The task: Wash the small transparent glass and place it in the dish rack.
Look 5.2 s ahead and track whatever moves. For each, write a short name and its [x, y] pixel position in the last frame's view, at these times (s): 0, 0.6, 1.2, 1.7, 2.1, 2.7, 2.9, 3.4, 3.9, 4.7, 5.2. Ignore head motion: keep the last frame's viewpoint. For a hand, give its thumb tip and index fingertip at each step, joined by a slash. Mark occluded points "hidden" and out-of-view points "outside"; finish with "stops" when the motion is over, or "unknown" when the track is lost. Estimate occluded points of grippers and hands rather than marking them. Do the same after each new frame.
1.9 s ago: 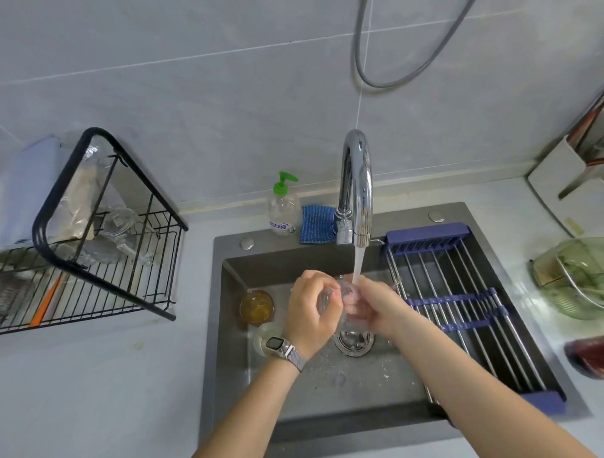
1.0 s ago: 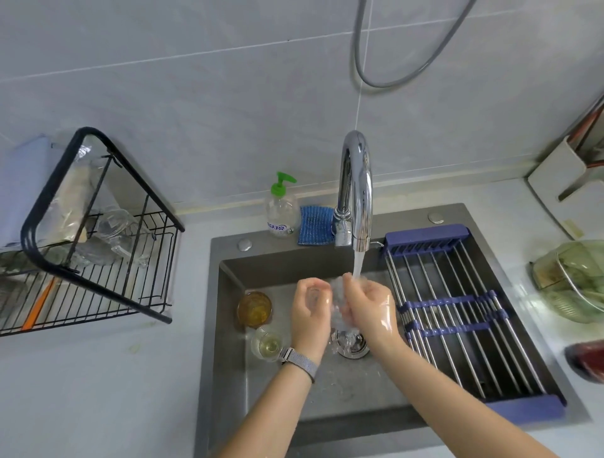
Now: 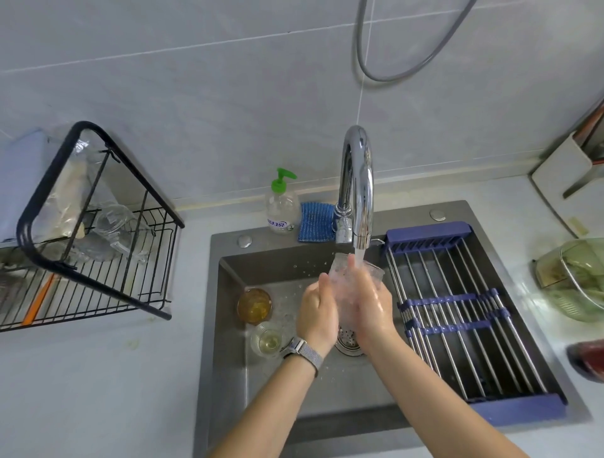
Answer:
small transparent glass: [351, 283] [353, 297] [335, 308] [334, 284] [348, 303] [342, 327] [331, 325] [330, 305] [333, 318] [394, 345] [389, 358]
left hand: [320, 272]/[340, 285] [340, 257]/[354, 272] [340, 268]/[344, 283] [311, 262]/[334, 276] [344, 267]/[352, 275] [332, 301]/[348, 314] [324, 301]/[340, 315] [309, 272]/[310, 276] [334, 287]/[327, 284] [283, 347]/[288, 341] [276, 362]/[283, 354]
right hand: [348, 258]/[339, 272] [340, 268]/[339, 286] [355, 272]/[336, 279] [325, 295]/[344, 281] [357, 284]/[352, 277] [341, 250]/[337, 274] [334, 265]/[323, 287] [388, 222]/[375, 236] [338, 289]/[319, 298] [370, 347]/[394, 308] [366, 356]/[395, 317]

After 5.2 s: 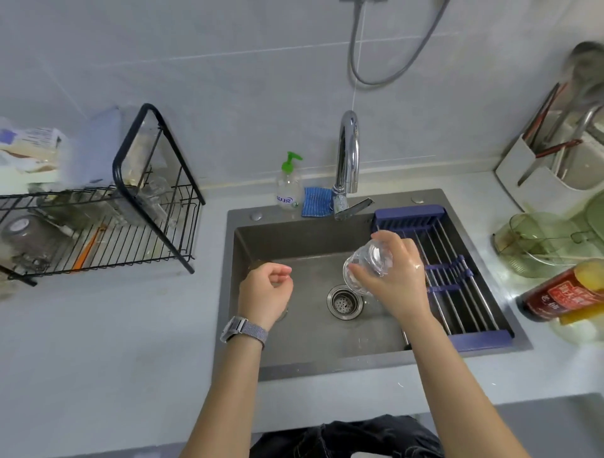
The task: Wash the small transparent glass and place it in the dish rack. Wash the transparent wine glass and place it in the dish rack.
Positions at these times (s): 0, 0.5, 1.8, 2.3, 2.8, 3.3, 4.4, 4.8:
small transparent glass: [368, 266] [369, 267] [157, 292] [72, 273] [67, 238] [74, 236] stops
left hand: [287, 277]/[292, 271] [293, 282]/[297, 277] [77, 329]/[82, 326] [8, 333]/[8, 324] outside outside/[3, 299] [23, 294]/[19, 291] [97, 308]/[110, 309]
right hand: [352, 266]/[373, 238] [354, 263]/[375, 242] [141, 275]/[157, 272] [43, 259]/[82, 244] [39, 233]/[71, 227] [48, 239]/[75, 237] [71, 254]/[94, 239] [155, 298]/[163, 293]

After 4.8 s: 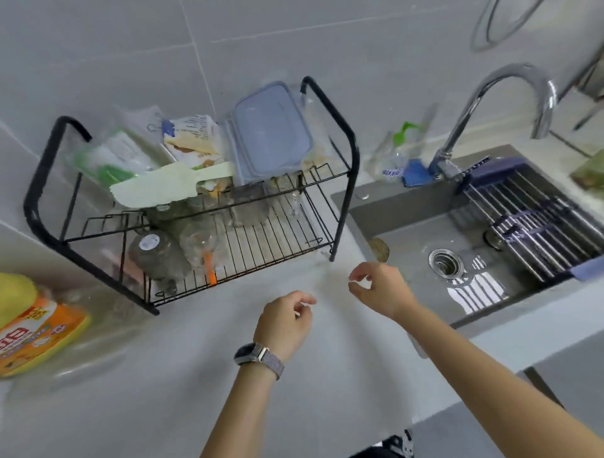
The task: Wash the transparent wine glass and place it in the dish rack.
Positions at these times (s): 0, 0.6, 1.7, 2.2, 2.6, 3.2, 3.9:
ribbed transparent wine glass: [397, 276] [397, 276] [397, 274] [445, 257] [503, 253] [517, 233] [490, 196]
left hand: [305, 306]/[318, 303] [431, 299]/[430, 290] [441, 277]/[442, 266] [461, 256]/[435, 248] [483, 232]/[495, 238] [565, 213]/[509, 220] [523, 203]/[486, 183]
right hand: [351, 283]/[350, 277] [472, 291]/[469, 271] [407, 289]/[392, 257] [449, 261]/[439, 249] [502, 220]/[480, 246] [518, 203]/[492, 227] [485, 167]/[477, 170]

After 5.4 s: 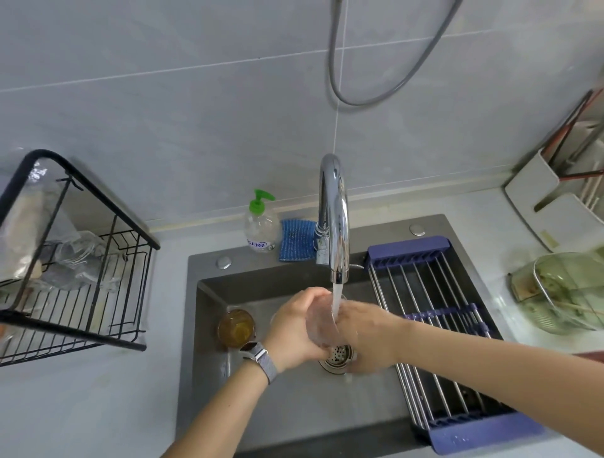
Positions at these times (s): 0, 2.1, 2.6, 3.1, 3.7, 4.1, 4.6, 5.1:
ribbed transparent wine glass: [326, 322] [316, 319] [332, 322] [325, 328] [307, 323] [309, 314] [312, 314] [313, 319]
left hand: [336, 349]/[333, 295] [334, 354]/[320, 286] [340, 352]/[333, 288] [336, 359]/[329, 300] [290, 306]/[289, 307] [303, 321]/[296, 323] [326, 318]/[306, 294] [330, 348]/[313, 296]
right hand: [340, 365]/[324, 341] [326, 342]/[317, 339] [335, 308]/[331, 304] [329, 325]/[320, 317] [322, 330]/[316, 331] [300, 339]/[308, 332] [318, 336]/[309, 328] [317, 346]/[314, 308]

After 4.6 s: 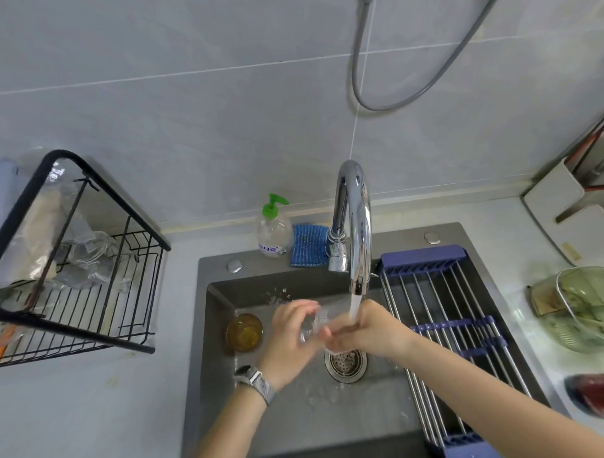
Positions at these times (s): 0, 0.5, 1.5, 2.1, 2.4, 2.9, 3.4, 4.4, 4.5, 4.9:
ribbed transparent wine glass: [326, 323] [326, 328] [324, 340] [324, 318] [344, 323] [332, 324] [331, 325] [338, 334] [340, 339] [349, 341]
left hand: [341, 328]/[319, 302] [344, 360]/[327, 304] [329, 364]/[317, 308] [350, 354]/[322, 306] [349, 343]/[335, 296] [356, 357]/[332, 311] [353, 353]/[340, 317] [364, 365]/[344, 326] [363, 357]/[342, 330] [328, 324]/[345, 327]
right hand: [332, 347]/[322, 338] [330, 356]/[327, 316] [326, 397]/[323, 358] [306, 336]/[321, 346] [328, 319]/[338, 338] [321, 309]/[354, 337] [318, 317]/[357, 338] [337, 314]/[353, 283] [365, 299]/[340, 300] [350, 317]/[328, 329]

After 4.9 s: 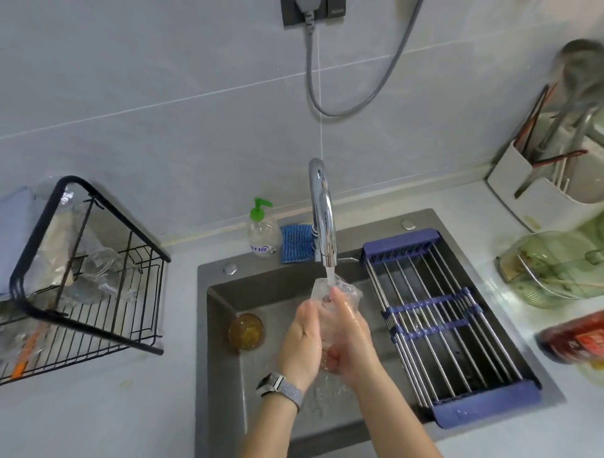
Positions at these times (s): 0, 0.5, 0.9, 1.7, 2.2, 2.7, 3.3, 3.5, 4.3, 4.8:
ribbed transparent wine glass: [331, 313] [339, 306] [335, 314] [312, 307] [313, 302] [316, 310] [314, 312] [315, 311] [313, 315] [324, 308]
left hand: [310, 299]/[328, 304] [324, 285]/[327, 294] [315, 280]/[325, 291] [340, 298]/[326, 293] [338, 289]/[320, 283] [334, 304]/[322, 298] [339, 326]/[310, 290] [340, 326]/[310, 288] [338, 332]/[304, 292] [336, 308]/[316, 298]
right hand: [329, 292]/[313, 306] [335, 292]/[321, 299] [330, 287]/[320, 299] [333, 279]/[320, 279] [339, 273]/[320, 290] [336, 284]/[315, 297] [315, 285]/[326, 320] [309, 306]/[319, 318] [310, 306]/[309, 318] [330, 270]/[331, 301]

